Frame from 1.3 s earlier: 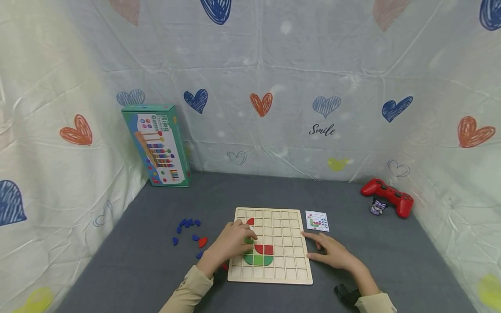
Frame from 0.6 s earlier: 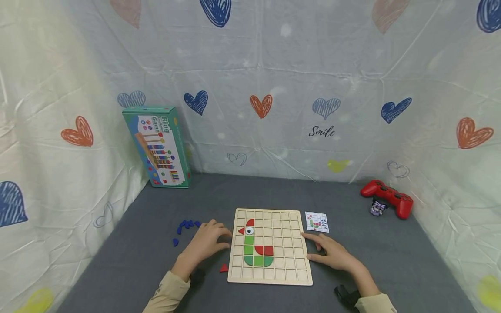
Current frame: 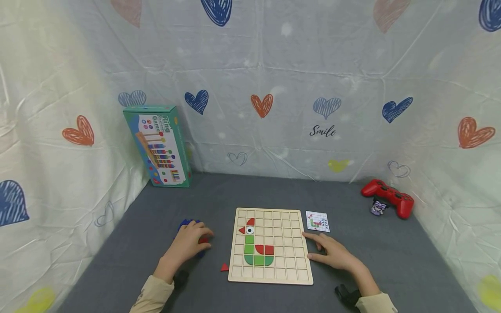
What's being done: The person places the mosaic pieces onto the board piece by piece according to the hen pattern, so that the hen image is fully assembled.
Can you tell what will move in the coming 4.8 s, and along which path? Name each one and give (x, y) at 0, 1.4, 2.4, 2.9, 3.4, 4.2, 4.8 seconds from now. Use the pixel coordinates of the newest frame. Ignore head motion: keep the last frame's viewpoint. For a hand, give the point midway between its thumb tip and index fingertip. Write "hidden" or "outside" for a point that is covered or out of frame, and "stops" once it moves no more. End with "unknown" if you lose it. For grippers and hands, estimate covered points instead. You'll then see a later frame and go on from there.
red quarter-circle mosaic piece: (204, 242) (205, 243) (223, 241) (238, 243) (252, 247) (271, 250) (276, 249)
left hand: (211, 242) (205, 245) (224, 243) (239, 246) (252, 249) (271, 251) (277, 251)

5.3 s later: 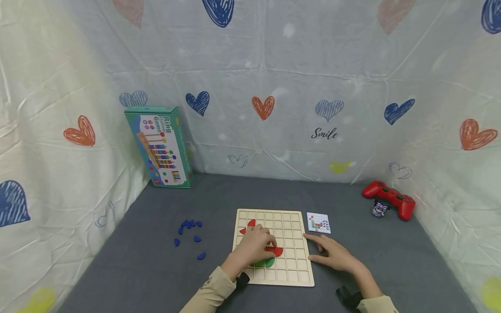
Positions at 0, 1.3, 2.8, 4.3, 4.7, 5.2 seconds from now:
red triangle mosaic piece: hidden hidden (226, 269) (247, 267) (255, 271) (259, 275)
left hand: (273, 252) (268, 250) (224, 271) (245, 269) (253, 272) (257, 274)

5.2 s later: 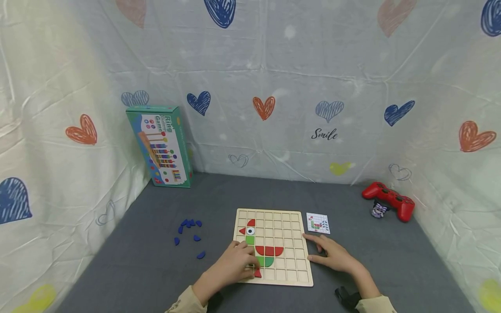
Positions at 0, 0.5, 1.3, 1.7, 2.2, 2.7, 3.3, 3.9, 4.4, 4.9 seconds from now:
blue semicircle mosaic piece: (201, 255) (201, 255) (201, 255) (201, 255) hidden hidden (201, 254) (208, 254) (227, 250) (246, 245)
left hand: (256, 273) (256, 273) (258, 277) (256, 275) (231, 268) (204, 259) (199, 257) (207, 256) (227, 253) (246, 248)

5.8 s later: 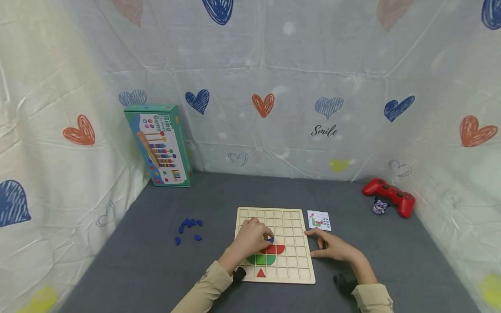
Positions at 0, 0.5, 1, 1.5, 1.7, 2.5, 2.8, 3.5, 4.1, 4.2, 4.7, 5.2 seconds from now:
blue semicircle mosaic piece: (271, 240) (278, 238) (282, 238) stops
left hand: (272, 241) (279, 239) (282, 240) (283, 242) (281, 240) (257, 234) (242, 231) (209, 234) (184, 239) (180, 240) (176, 242) (180, 242)

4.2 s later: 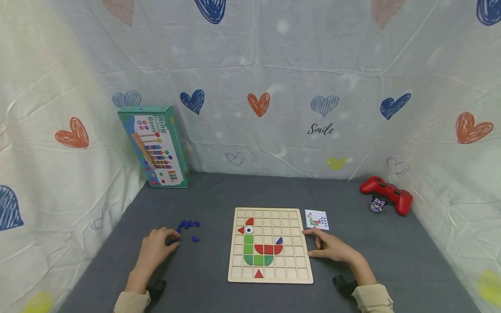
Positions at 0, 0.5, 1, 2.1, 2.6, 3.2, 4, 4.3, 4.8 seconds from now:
blue semicircle mosaic piece: hidden (174, 241) (179, 240) (211, 237) (231, 236) (252, 229) (267, 227) (273, 227) (283, 229)
left hand: (177, 241) (173, 244) (177, 243) (211, 239) (231, 238) (251, 232) (266, 229) (273, 229) (282, 231)

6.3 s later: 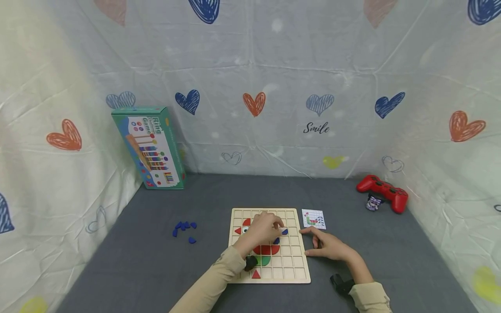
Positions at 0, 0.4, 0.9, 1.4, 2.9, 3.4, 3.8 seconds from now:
blue semicircle mosaic piece: (192, 240) (192, 240) (192, 240) (192, 240) (190, 240) (193, 241) (203, 239)
left hand: (282, 231) (272, 230) (259, 230) (240, 234) (190, 243) (192, 243) (202, 242)

